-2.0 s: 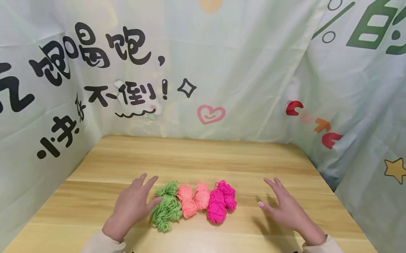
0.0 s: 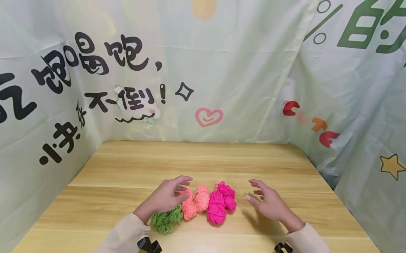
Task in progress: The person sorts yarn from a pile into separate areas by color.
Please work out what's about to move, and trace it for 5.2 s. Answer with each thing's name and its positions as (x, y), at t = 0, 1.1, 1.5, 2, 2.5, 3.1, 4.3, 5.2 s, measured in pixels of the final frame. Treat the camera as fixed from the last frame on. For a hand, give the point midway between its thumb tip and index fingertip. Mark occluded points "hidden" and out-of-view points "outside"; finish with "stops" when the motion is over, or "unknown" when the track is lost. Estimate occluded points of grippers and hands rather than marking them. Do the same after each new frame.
left hand: (195, 188) (206, 191) (212, 194) (218, 197) (221, 198) (224, 201) (228, 210) (230, 214)
right hand: (251, 189) (242, 193) (240, 195) (236, 199) (232, 201) (230, 204) (229, 206) (235, 202)

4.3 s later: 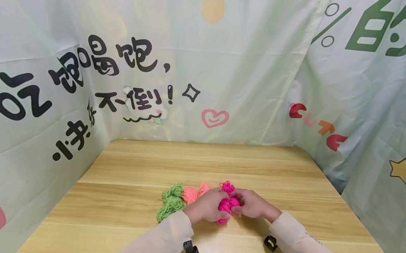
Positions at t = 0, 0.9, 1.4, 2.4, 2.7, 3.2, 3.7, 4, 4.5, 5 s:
large magenta yarn skein: (223, 210) (226, 211) (227, 210) (227, 209) (226, 209) (227, 201) (228, 193) (230, 191) (231, 186) (234, 185)
small magenta yarn ball: (235, 204) (239, 199) (241, 195) (248, 186) (250, 184) (253, 182) (255, 181) (256, 180) (259, 179) (262, 178)
left hand: (233, 210) (235, 214) (236, 211) (233, 210) (234, 208) (234, 195) (232, 188) (232, 185) (235, 179) (240, 173)
right hand: (234, 207) (240, 203) (241, 199) (248, 188) (251, 185) (254, 183) (256, 181) (257, 180) (259, 179) (262, 178)

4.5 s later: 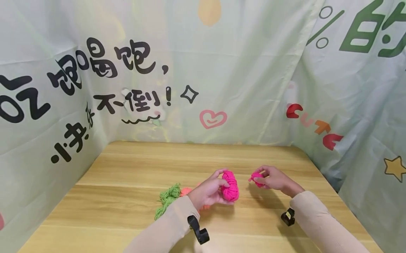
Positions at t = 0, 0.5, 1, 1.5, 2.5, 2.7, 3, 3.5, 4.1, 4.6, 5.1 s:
large magenta yarn skein: (230, 186) (233, 185) (234, 180) (238, 177) (248, 173) (248, 173) (250, 173) (251, 173) stops
small magenta yarn ball: (258, 179) (260, 178) (261, 178) (263, 178) (265, 177) stops
left hand: (234, 179) (238, 173) (240, 170) (245, 169) (252, 170) (252, 170) (253, 170) (255, 171) (256, 172) (257, 175) (256, 176)
right hand: (257, 179) (261, 177) (263, 177) (264, 177) (267, 176) stops

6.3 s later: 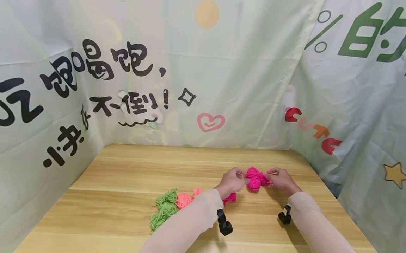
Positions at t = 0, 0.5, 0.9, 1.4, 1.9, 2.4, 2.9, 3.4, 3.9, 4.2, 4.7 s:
loose magenta yarn tangle: (230, 197) (230, 197) (230, 197) (230, 197) (230, 197) (230, 197) (230, 197) (230, 197) (230, 197) (230, 197) (224, 190)
left hand: (251, 178) (239, 179) (223, 185) (197, 191) (187, 198) (185, 201) (183, 205) (183, 212) (182, 212) (182, 212) (186, 213)
right hand: (269, 175) (270, 174) (265, 172) (255, 174) (247, 178) (242, 180) (239, 182) (239, 181) (233, 185) (230, 188) (226, 191)

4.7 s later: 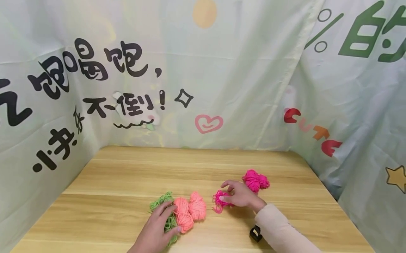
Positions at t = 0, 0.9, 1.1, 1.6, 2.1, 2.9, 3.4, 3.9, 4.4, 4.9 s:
loose magenta yarn tangle: (221, 200) (218, 201) (218, 200) (219, 197) (219, 194) (222, 190) (224, 188) (227, 187) (231, 185) (235, 181)
right hand: (224, 195) (219, 202) (219, 200) (219, 196) (220, 193) (223, 188) (226, 187) (228, 186) (232, 184) (236, 180)

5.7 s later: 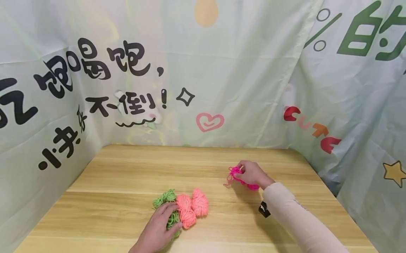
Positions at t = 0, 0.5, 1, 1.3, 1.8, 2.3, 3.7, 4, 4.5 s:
left hand: (184, 216) (184, 217) (184, 217) (184, 217) (184, 217) (184, 217) (184, 204) (185, 202) (187, 201)
right hand: (239, 175) (238, 179) (238, 180) (238, 181) (239, 179) (237, 174) (222, 178) (217, 183) (210, 190)

